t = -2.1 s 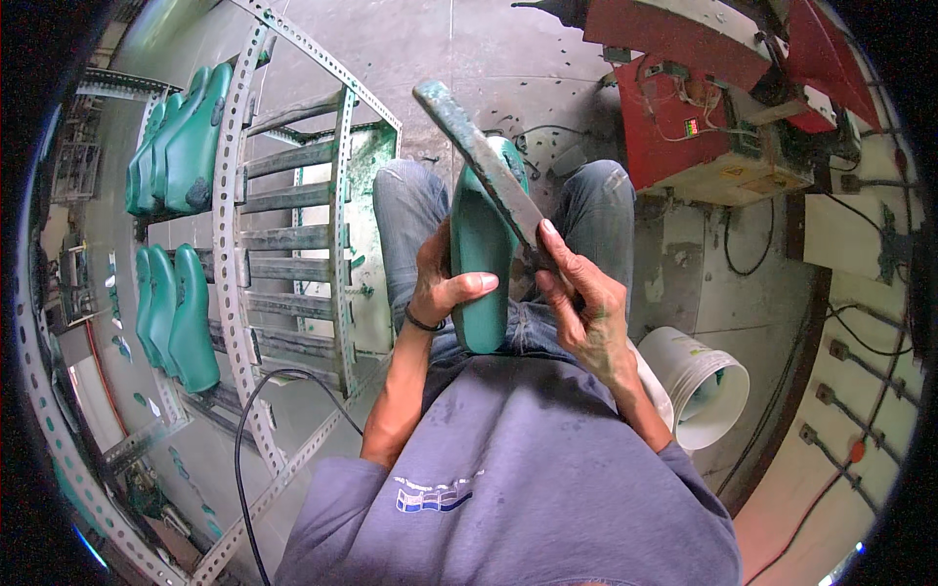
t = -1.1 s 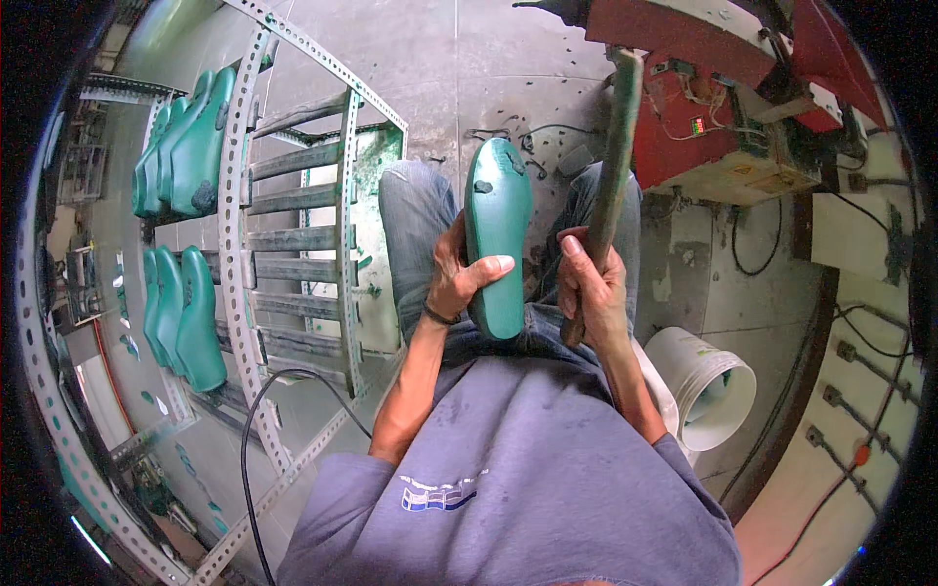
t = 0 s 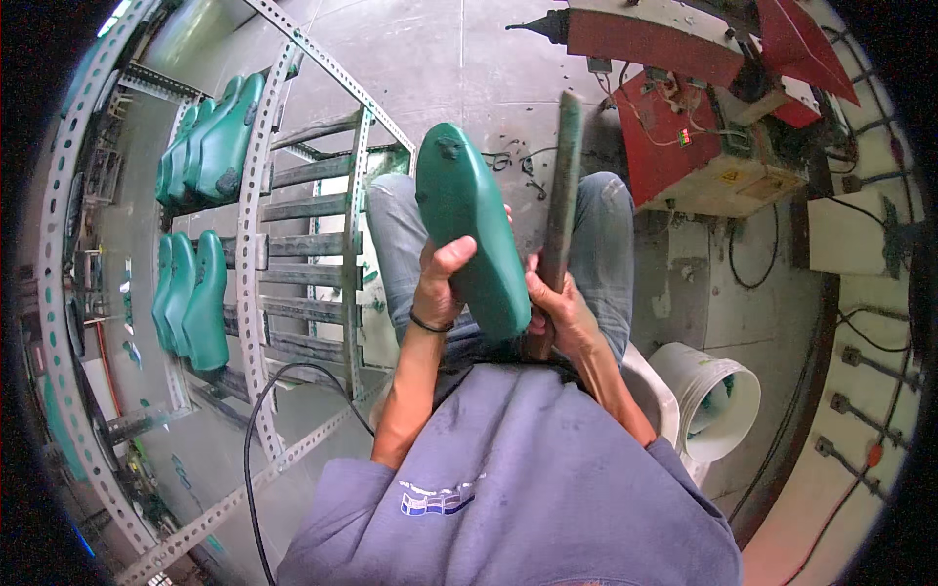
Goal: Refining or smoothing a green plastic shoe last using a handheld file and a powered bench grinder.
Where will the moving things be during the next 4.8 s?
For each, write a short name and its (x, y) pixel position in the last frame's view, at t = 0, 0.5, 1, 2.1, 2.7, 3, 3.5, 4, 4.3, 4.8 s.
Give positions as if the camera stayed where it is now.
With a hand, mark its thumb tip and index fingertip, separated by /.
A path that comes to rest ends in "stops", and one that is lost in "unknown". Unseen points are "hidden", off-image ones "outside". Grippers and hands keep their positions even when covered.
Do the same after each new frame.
green plastic shoe last: (471, 227) (476, 226) (494, 211) (454, 161) (486, 57) stops
long flat metal file: (558, 220) (554, 197) (578, 211) (563, 150) (513, 151) (511, 149) (503, 151) stops
left hand: (470, 240)/(492, 204) (497, 243)/(501, 226) (487, 232)/(520, 222) (470, 186)/(482, 180) (515, 93)/(490, 69) (518, 94)/(485, 63) (513, 94)/(468, 52) stops
right hand: (524, 274)/(527, 272) (508, 290)/(537, 283) (554, 265)/(550, 255) (561, 147)/(556, 150) (516, 174)/(524, 158) (512, 170)/(521, 157) (504, 173)/(513, 154) stops

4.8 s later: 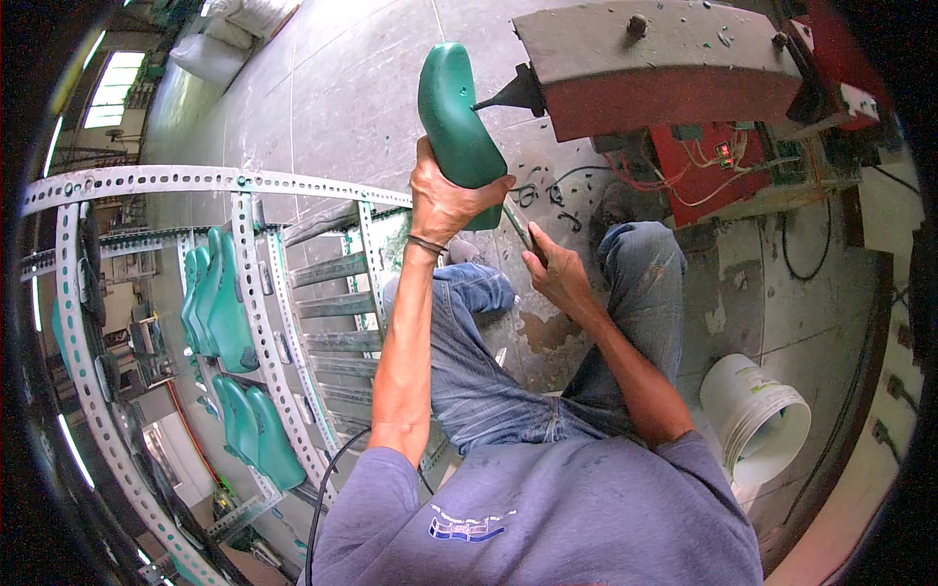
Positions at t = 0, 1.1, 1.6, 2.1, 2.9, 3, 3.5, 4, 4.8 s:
green plastic shoe last: (460, 132) (466, 151) (468, 152) (467, 152) (467, 154) (469, 154) (442, 223) (435, 294) (456, 303)
long flat metal file: (520, 229) (520, 237) (518, 243) (518, 245) (521, 243) (523, 245) (520, 236) (555, 351) (554, 360)
left hand: (510, 179)/(449, 140) (513, 199)/(452, 159) (520, 200)/(455, 162) (520, 198)/(456, 162) (523, 196)/(458, 168) (528, 196)/(464, 168) (490, 274)/(479, 235) (511, 355)/(442, 298) (527, 361)/(454, 316)
right hand: (527, 255)/(534, 224) (523, 258)/(530, 226) (517, 262)/(522, 230) (518, 262)/(524, 231) (519, 261)/(524, 228) (520, 262)/(525, 228) (531, 261)/(539, 232) (599, 437)/(603, 389) (599, 448)/(599, 405)

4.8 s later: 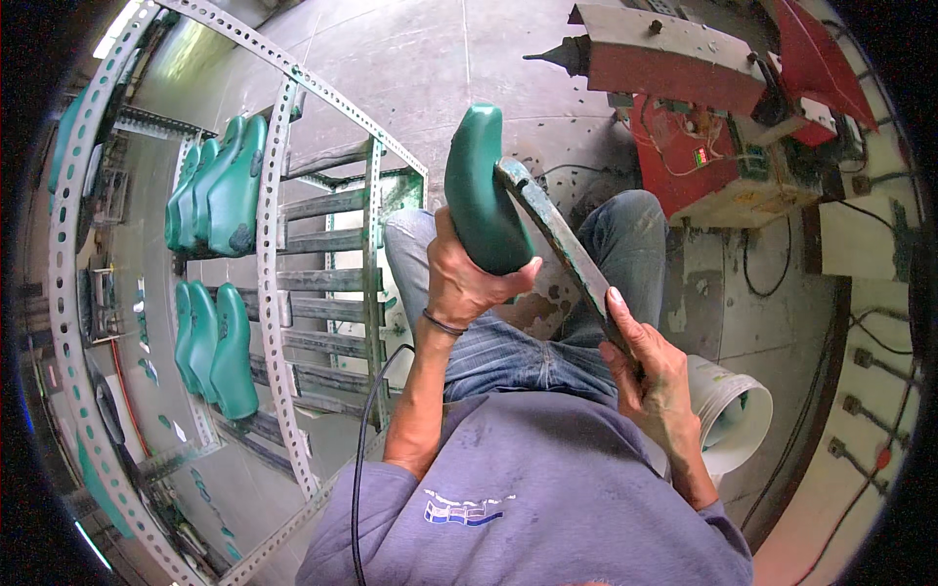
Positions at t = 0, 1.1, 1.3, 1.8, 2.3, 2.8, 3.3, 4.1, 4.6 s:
green plastic shoe last: (484, 198) (491, 207) (493, 211) (494, 221) (500, 230) (510, 249) (519, 268) (525, 268) (500, 282)
long flat metal file: (569, 255) (572, 269) (571, 273) (571, 275) (613, 231) (560, 223) (546, 185) (556, 174) (763, 101)
left hand: (539, 262)/(478, 211) (535, 272)/(495, 217) (532, 275)/(495, 221) (524, 281)/(517, 240) (523, 283)/(518, 251) (525, 306)/(521, 265) (530, 325)/(525, 279) (534, 319)/(536, 284) (506, 343)/(520, 297)
right hand: (604, 357)/(613, 293) (605, 357)/(613, 306) (602, 360)/(611, 306) (608, 358)/(612, 310) (631, 323)/(636, 279) (610, 290)/(608, 245) (607, 246)/(598, 197) (592, 251)/(590, 202) (708, 205)/(730, 166)

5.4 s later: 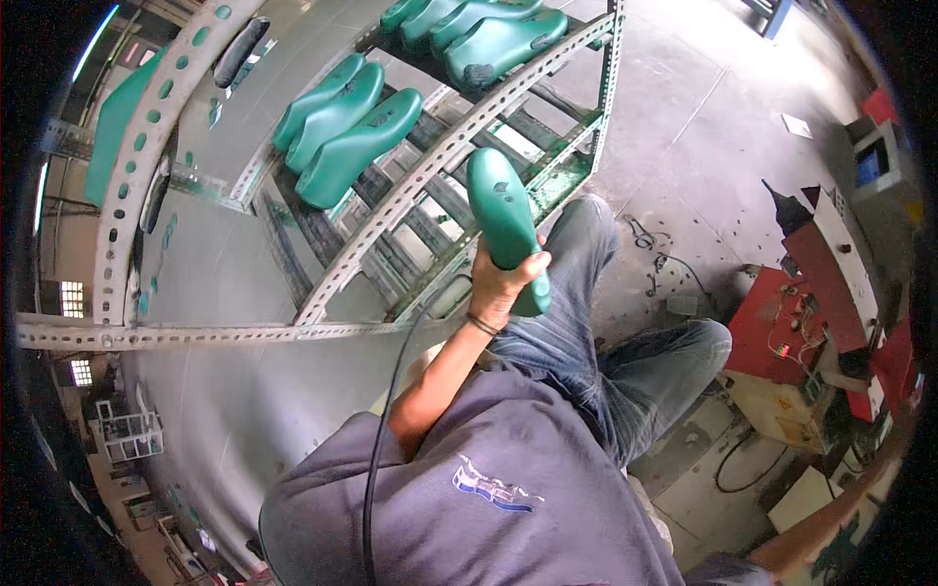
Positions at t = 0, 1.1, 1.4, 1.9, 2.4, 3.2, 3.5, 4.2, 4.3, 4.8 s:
green plastic shoe last: (506, 224) (644, 236) (653, 249) (610, 217) (596, 235) (456, 140) (392, 150) (374, 162) stops
left hand: (545, 257)/(527, 232) (653, 303)/(627, 252) (640, 288)/(638, 263) (641, 258)/(631, 246) (562, 268)/(591, 265) (412, 238)/(404, 196) (406, 203)/(385, 173) (313, 221)/(297, 197) (307, 240)/(298, 222) (341, 260)/(339, 254)
right hand: (825, 371)/(830, 350) (690, 271)/(655, 260) (677, 260)/(649, 241) (647, 265)/(644, 256) (583, 295)/(616, 279) (437, 217)/(493, 194) (480, 255)/(484, 251) (619, 296)/(621, 302) (617, 306)/(618, 312) (665, 307)/(659, 317)

